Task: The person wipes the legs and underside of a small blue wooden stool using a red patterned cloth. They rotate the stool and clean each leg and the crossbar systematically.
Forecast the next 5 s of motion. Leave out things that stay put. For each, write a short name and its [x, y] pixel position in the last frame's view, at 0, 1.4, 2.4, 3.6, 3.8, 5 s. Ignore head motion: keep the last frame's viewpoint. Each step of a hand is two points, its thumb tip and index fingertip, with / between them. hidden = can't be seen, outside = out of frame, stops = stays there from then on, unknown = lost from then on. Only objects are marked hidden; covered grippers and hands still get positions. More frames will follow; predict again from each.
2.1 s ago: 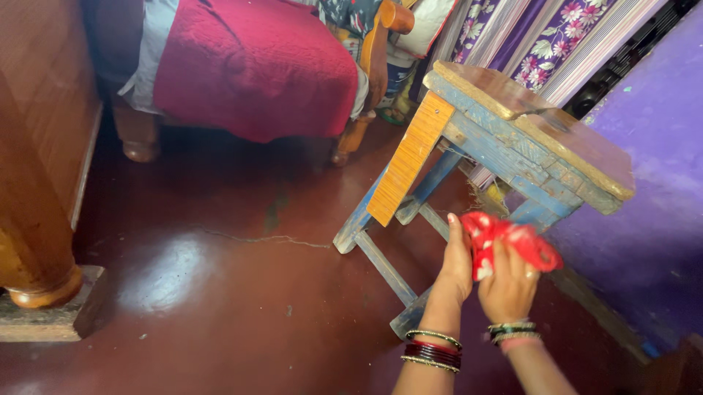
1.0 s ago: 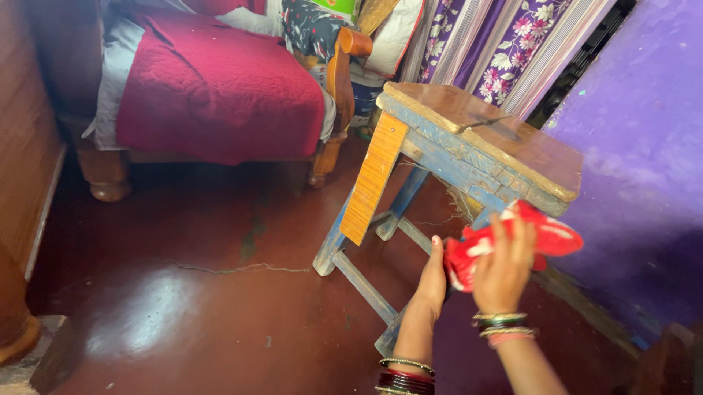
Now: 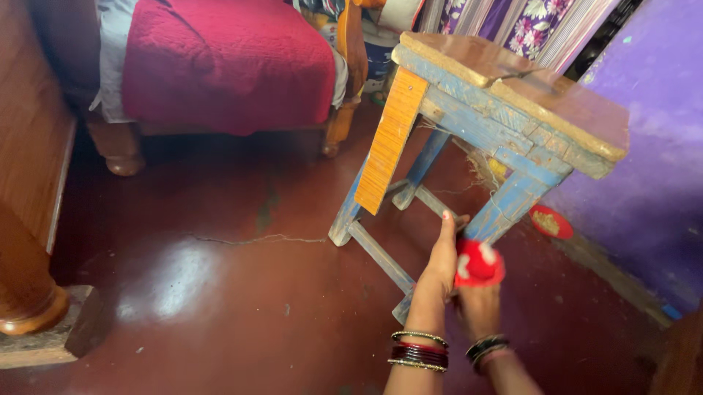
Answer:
red cloth with white hearts: [479, 264] [450, 263] [540, 185] [513, 210] [529, 199] [534, 212]
left hand: [446, 214]/[471, 217] [370, 224]/[394, 228] [371, 226]/[394, 229] [446, 226]/[454, 238] [448, 223]/[465, 232] [503, 215]/[484, 188]
right hand: [461, 267]/[465, 247] [430, 288]/[421, 279] [505, 216]/[498, 197] [515, 198]/[574, 190] [513, 208]/[565, 188] [499, 213]/[495, 212]

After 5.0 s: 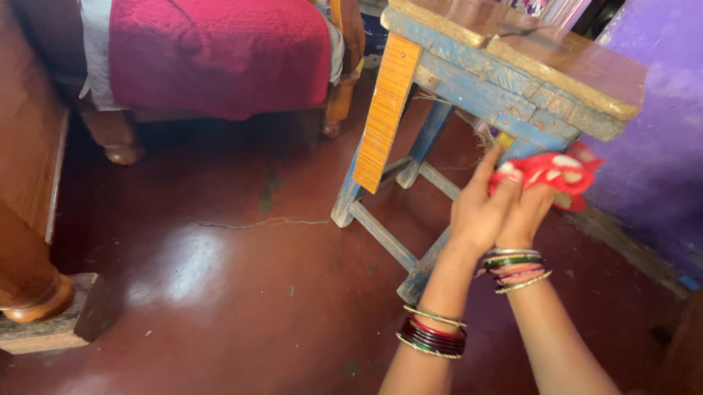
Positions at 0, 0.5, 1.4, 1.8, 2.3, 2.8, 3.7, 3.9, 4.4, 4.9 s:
red cloth with white hearts: [546, 178] [515, 189] [453, 170] [470, 128] [408, 202] [410, 185] [507, 124] [470, 138] [566, 150] [527, 148]
blue wooden stool: [489, 126] [489, 126] [503, 131] [486, 120] [496, 121] stops
left hand: [511, 180]/[491, 153] [468, 254]/[449, 215] [416, 235]/[415, 193] [396, 221]/[394, 183] [372, 188]/[387, 186] [384, 167]/[404, 166] [427, 166]/[404, 157] [422, 165]/[404, 157] [445, 184]/[405, 155] [426, 195]/[403, 158]
right hand: [508, 180]/[504, 180] [516, 181]/[515, 164] [448, 156]/[460, 150] [456, 150]/[462, 115] [418, 216]/[403, 195] [418, 196]/[399, 174] [482, 157]/[499, 104] [471, 145]/[471, 104] [581, 143]/[619, 117] [541, 149]/[546, 104]

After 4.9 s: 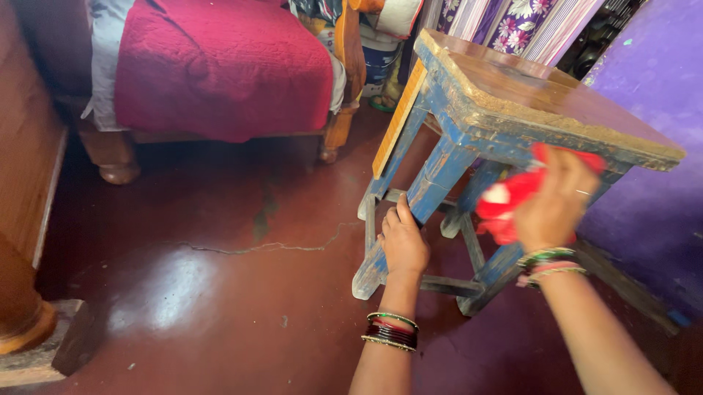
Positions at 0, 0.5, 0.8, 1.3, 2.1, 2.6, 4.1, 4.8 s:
red cloth with white hearts: [527, 192] [472, 175] [514, 187] [481, 181] [555, 230] [423, 223] [397, 282] [394, 286]
left hand: [423, 232]/[400, 194] [419, 230]/[400, 197] [423, 230]/[402, 199] [423, 230]/[402, 198] [421, 231]/[398, 198] [401, 215]/[410, 206] [393, 215]/[399, 204] [418, 230]/[401, 202]
right hand: [541, 193]/[547, 150] [467, 188]/[474, 140] [523, 189]/[525, 149] [476, 195]/[501, 150] [577, 216]/[595, 202] [418, 234]/[436, 216] [384, 295]/[404, 265] [396, 292]/[400, 270]

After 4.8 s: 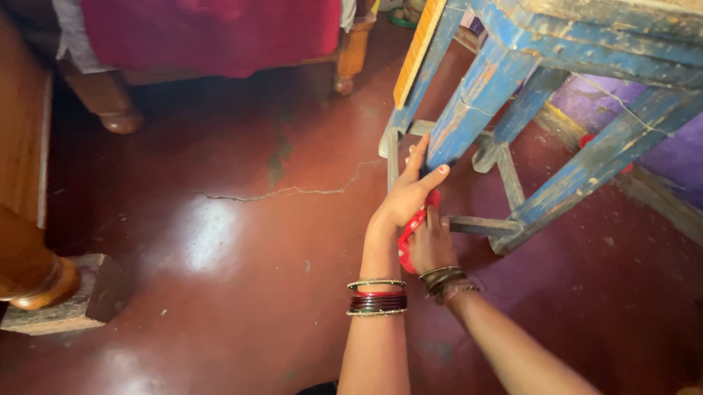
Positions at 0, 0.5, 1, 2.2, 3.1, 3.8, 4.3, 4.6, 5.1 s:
red cloth with white hearts: [415, 230] [453, 220] [416, 220] [497, 61] [644, 119] [571, 94] [426, 132] [452, 95] [419, 169]
left hand: [445, 167]/[424, 135] [430, 149]/[429, 138] [428, 144]/[430, 144] [346, 126]/[380, 122] [408, 106]/[436, 107] [414, 100]/[437, 101] [401, 115]/[437, 127] [387, 119]/[427, 121] [360, 121]/[398, 118]
right hand: [418, 236]/[422, 212] [473, 215]/[465, 216] [395, 230]/[399, 216] [496, 104]/[497, 56] [655, 117]/outside [589, 100]/[614, 71] [453, 140]/[438, 97] [483, 82]/[489, 74] [425, 177]/[416, 165]

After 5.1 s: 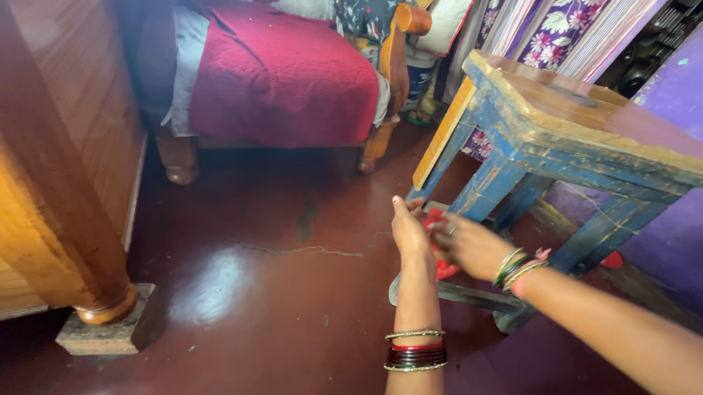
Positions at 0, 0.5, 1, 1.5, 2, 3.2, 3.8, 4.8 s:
red cloth with white hearts: [439, 241] [469, 191] [493, 170] [479, 169] [458, 234] [468, 192] [498, 168] [441, 263]
left hand: [394, 198]/[423, 199] [392, 201]/[420, 201] [387, 192]/[417, 190] [398, 193]/[424, 192] [400, 198]/[426, 199] [389, 203]/[414, 201] [387, 206]/[412, 203] [387, 216]/[411, 213]
right hand: [445, 248]/[437, 238] [467, 227]/[455, 210] [482, 205]/[480, 192] [470, 201]/[471, 197] [427, 248]/[422, 239] [449, 227]/[445, 217] [479, 204]/[472, 188] [431, 287]/[422, 277]

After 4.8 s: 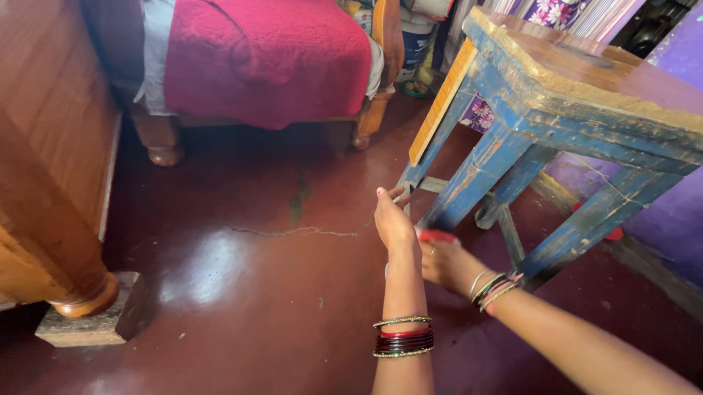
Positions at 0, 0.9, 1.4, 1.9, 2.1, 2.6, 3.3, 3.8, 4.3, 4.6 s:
red cloth with white hearts: [436, 238] [465, 176] [430, 255] [436, 216] [416, 251] [421, 218] [480, 147] [501, 130] [485, 153] [573, 162]
left hand: [379, 191]/[405, 188] [362, 197]/[388, 193] [379, 203]/[405, 203] [377, 206]/[397, 207] [367, 207]/[388, 209] [359, 203]/[378, 206] [371, 206]/[388, 210] [429, 175]/[429, 165] [449, 176]/[449, 163] [513, 192]/[465, 159]
right hand: [426, 263]/[416, 253] [475, 189]/[461, 178] [440, 268]/[432, 254] [424, 244]/[418, 227] [405, 270]/[397, 257] [415, 234]/[412, 223] [481, 167]/[473, 152] [511, 155]/[493, 130] [508, 173]/[491, 154] [605, 183]/[599, 167]

